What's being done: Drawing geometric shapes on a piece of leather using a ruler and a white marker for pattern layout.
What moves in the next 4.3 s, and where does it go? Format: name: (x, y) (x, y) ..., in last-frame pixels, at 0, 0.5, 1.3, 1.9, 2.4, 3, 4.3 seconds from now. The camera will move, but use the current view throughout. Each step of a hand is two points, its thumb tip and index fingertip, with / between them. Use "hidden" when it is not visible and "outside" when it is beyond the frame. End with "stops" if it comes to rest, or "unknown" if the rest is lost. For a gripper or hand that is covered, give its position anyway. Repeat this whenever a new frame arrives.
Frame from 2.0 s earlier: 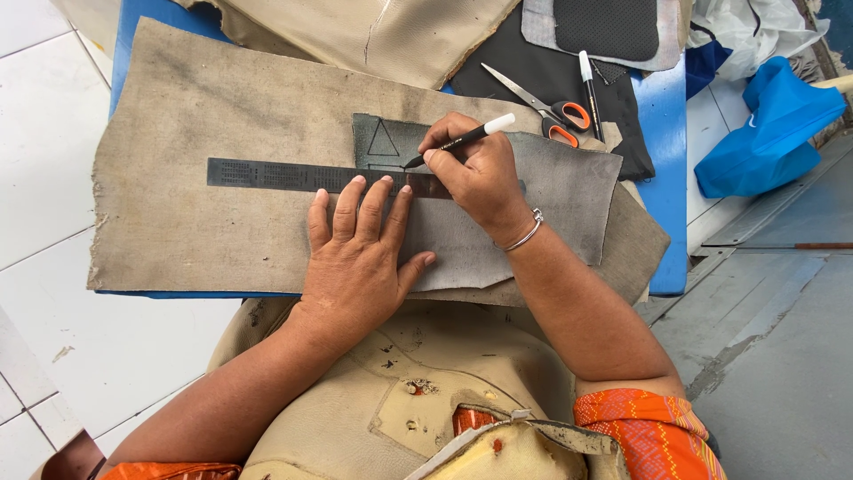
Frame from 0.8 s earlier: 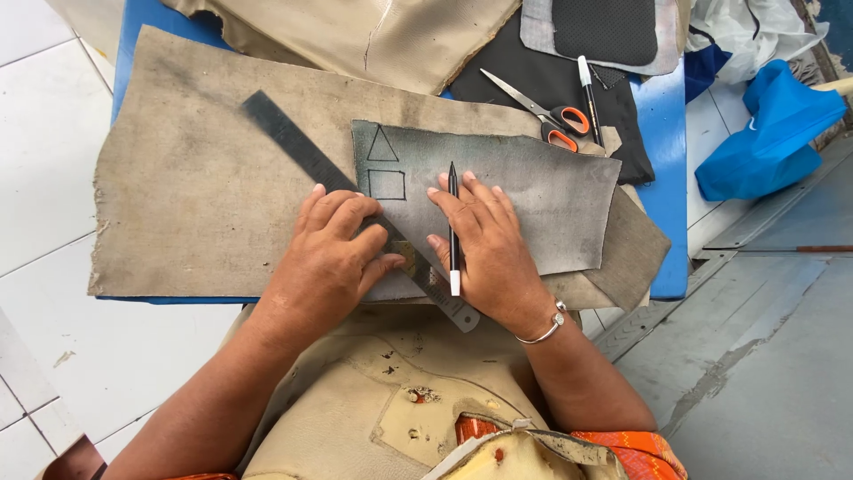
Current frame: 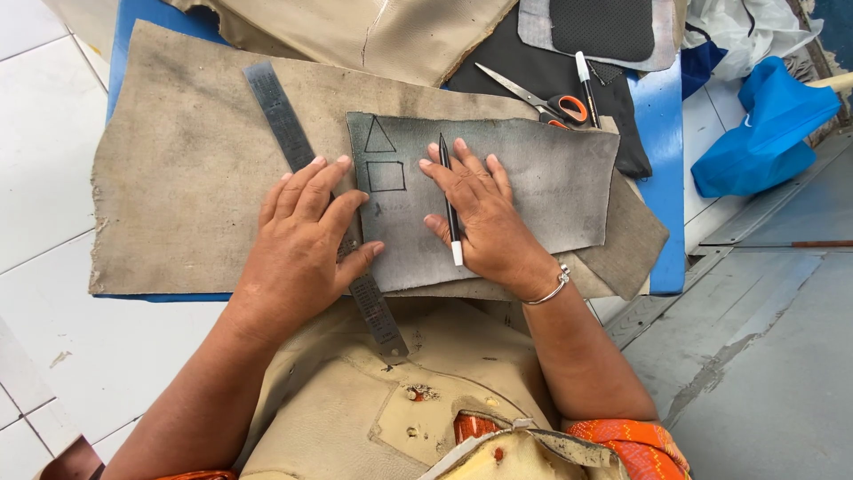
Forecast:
black marker with white cap: (450, 199) (453, 233) (451, 238) (450, 237) (449, 237) (436, 238) (461, 248)
left hand: (379, 245)/(360, 201) (379, 246)/(362, 205) (379, 247)/(356, 220) (378, 247)/(353, 221) (379, 247)/(358, 210) stops
right hand: (428, 220)/(424, 167) (423, 223)/(420, 208) (425, 225)/(427, 214) (424, 222)/(425, 214) (423, 222)/(426, 214) (414, 223)/(415, 216) (434, 231)/(435, 226)

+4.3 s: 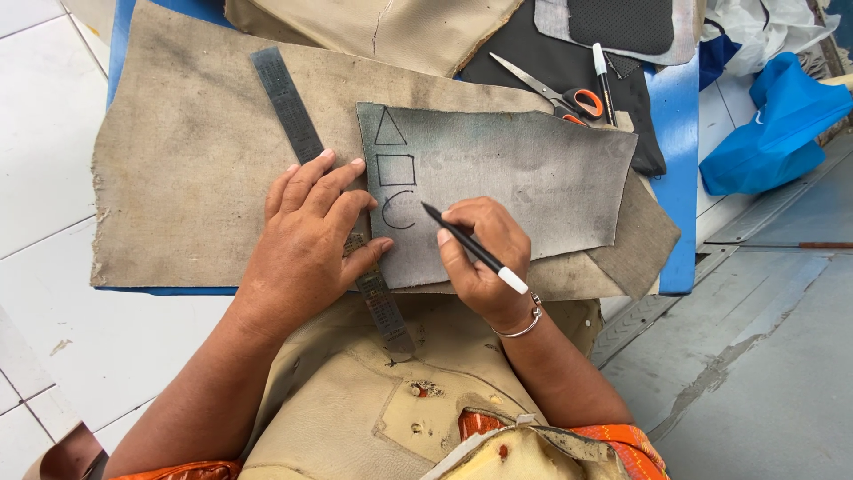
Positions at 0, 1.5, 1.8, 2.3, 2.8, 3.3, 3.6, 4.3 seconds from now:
steel ruler: (333, 205) (333, 205) (333, 205) (335, 208) (337, 199) (340, 196) (341, 196) (336, 184)
black marker with white cap: (473, 247) (467, 258) (462, 262) (477, 242) (457, 257) (440, 265) stops
left hand: (388, 243)/(367, 206) (388, 242)/(366, 205) (387, 243)/(366, 206) (377, 246)/(367, 205) (353, 215)/(344, 180) (369, 218)/(331, 154) (357, 208)/(341, 132) (304, 173)/(279, 103)
right hand: (446, 228)/(448, 224) (440, 239)/(445, 235) (436, 244)/(437, 239) (452, 227)/(444, 198) (444, 248)/(425, 237) (426, 267)/(406, 254) (433, 245)/(411, 247) (407, 274)/(407, 243)

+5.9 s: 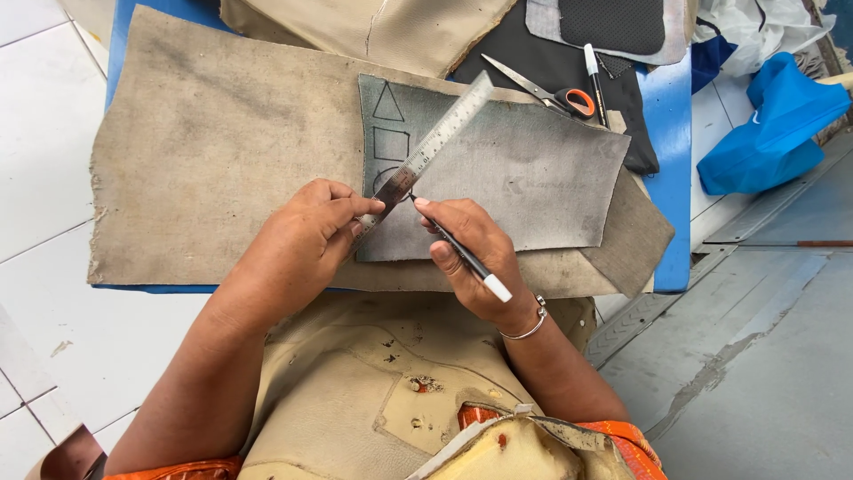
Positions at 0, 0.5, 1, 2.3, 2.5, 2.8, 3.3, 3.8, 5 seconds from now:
steel ruler: (389, 195) (384, 193) (373, 187) (367, 219) stops
black marker with white cap: (460, 247) (494, 253) (475, 248) (441, 236) (463, 229) (472, 207) (441, 203) (436, 204) (468, 202)
left hand: (353, 227)/(383, 208) (342, 218)/(374, 197) (359, 234)/(370, 204) (422, 315)/(412, 235) (420, 313)/(414, 237) (421, 311)/(416, 236) stops
right hand: (437, 246)/(422, 207) (459, 233)/(452, 227) (435, 234)/(433, 217) (424, 229)/(408, 199) (436, 216)/(425, 172) (430, 209)/(425, 193) (405, 211)/(401, 203) (400, 211)/(395, 203) (430, 209)/(430, 207)

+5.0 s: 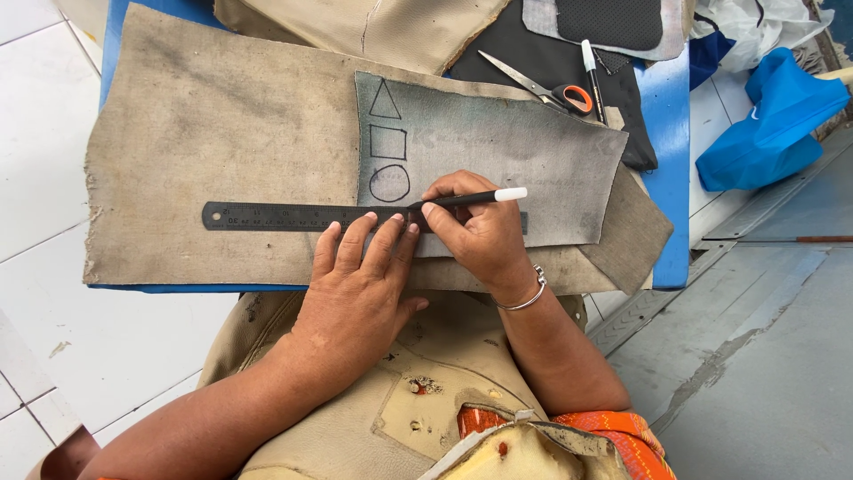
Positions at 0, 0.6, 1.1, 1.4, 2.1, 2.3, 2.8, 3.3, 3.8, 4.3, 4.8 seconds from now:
steel ruler: (365, 219) (360, 222) (377, 219) (320, 162) (332, 182) (329, 184) (361, 175) (362, 161) (349, 162) (357, 162) (358, 164)
black marker with white cap: (467, 199) (484, 205) (464, 191) (459, 181) (459, 190) (460, 190) (447, 228) (460, 237) (437, 217) (430, 222) (424, 224)
left hand: (423, 302)/(412, 229) (420, 300)/(408, 238) (420, 286)/(405, 262) (368, 229)/(360, 176) (379, 303)/(405, 260) (370, 281)/(388, 283) (357, 306)/(383, 298) (336, 254)/(364, 254) (366, 264)/(360, 194) stops
right hand: (428, 206)/(428, 204) (467, 187)/(449, 161) (441, 205)/(443, 149) (440, 198)/(440, 139) (439, 201)/(439, 149) (440, 201)/(439, 149) (422, 254)/(417, 207) (429, 234)/(419, 188) (404, 213)/(404, 200) (399, 218)/(397, 207) (395, 218)/(394, 209)

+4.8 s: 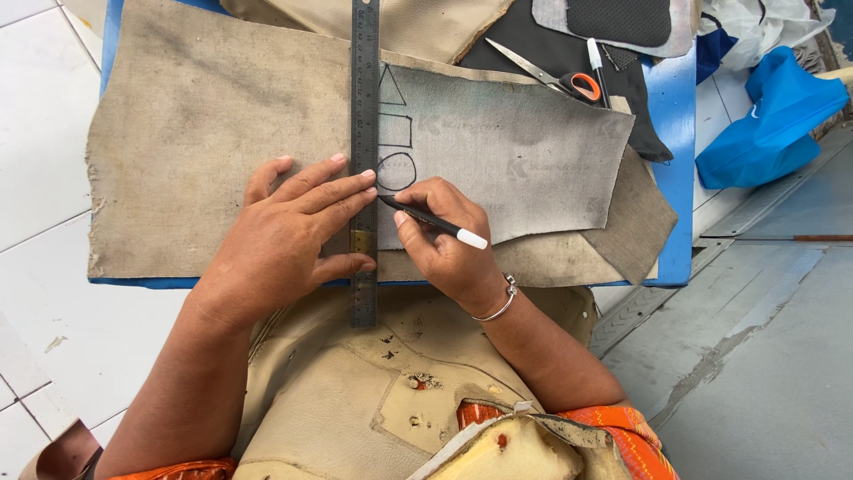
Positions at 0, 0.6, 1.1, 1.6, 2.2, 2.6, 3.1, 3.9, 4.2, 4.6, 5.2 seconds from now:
steel ruler: (364, 157) (364, 158) (364, 158) (374, 162) (405, 163) (405, 160) (407, 162) (406, 162) (402, 169) (348, 183) (303, 230)
black marker with white cap: (432, 220) (426, 242) (428, 257) (489, 218) (479, 222) (476, 223) (473, 229) (476, 249) (497, 224) (504, 214) (504, 212)
left hand: (371, 264)/(372, 190) (370, 264)/(372, 192) (371, 262)/(372, 192) (386, 267)/(383, 196) (416, 266)/(413, 198) (417, 266)/(419, 194) (418, 267)/(421, 174) (417, 267)/(417, 173) (385, 239)/(416, 210) (389, 252)/(384, 224) (428, 286)/(405, 223)
right hand: (403, 213)/(401, 204) (398, 228)/(397, 224) (398, 245)/(398, 241) (454, 211)/(454, 203) (450, 212)/(447, 206) (448, 212)/(445, 206) (446, 214)/(443, 210) (447, 239)/(444, 237) (461, 215)/(458, 203) (479, 198)/(465, 179) (479, 197)/(468, 173)

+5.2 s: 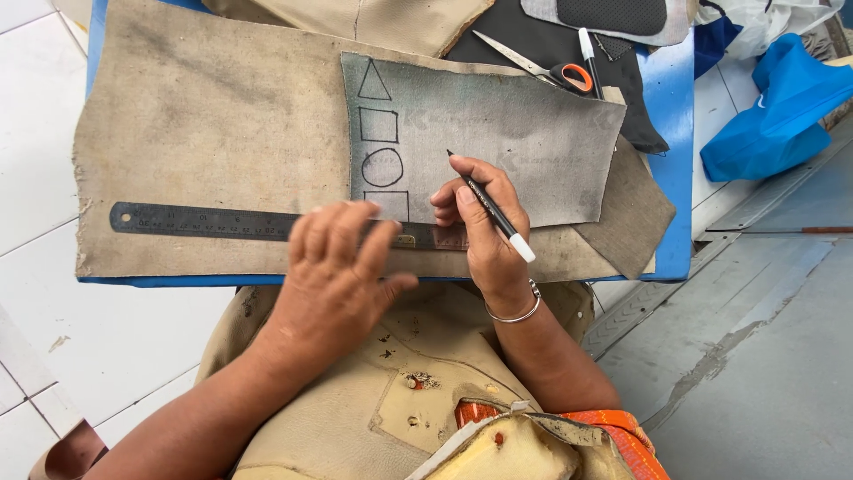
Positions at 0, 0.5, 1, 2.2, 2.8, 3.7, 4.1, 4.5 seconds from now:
steel ruler: (291, 227) (293, 246) (291, 242) (292, 242) (293, 243) (293, 242) (294, 243) (304, 234)
black marker with white cap: (490, 205) (486, 195) (481, 200) (432, 223) (442, 226) (472, 219) (473, 218) (504, 195)
left hand: (416, 282)/(391, 218) (408, 323)/(406, 246) (411, 322)/(408, 248) (407, 318)/(405, 247) (407, 319)/(405, 245) (406, 315)/(406, 245) (405, 315)/(406, 245) (411, 303)/(413, 250)
right hand: (464, 190)/(454, 166) (458, 192)/(449, 189) (448, 205)/(444, 197) (402, 227)/(397, 221) (410, 228)/(409, 226) (440, 223)/(438, 223) (441, 222)/(440, 222) (470, 194)/(466, 182)

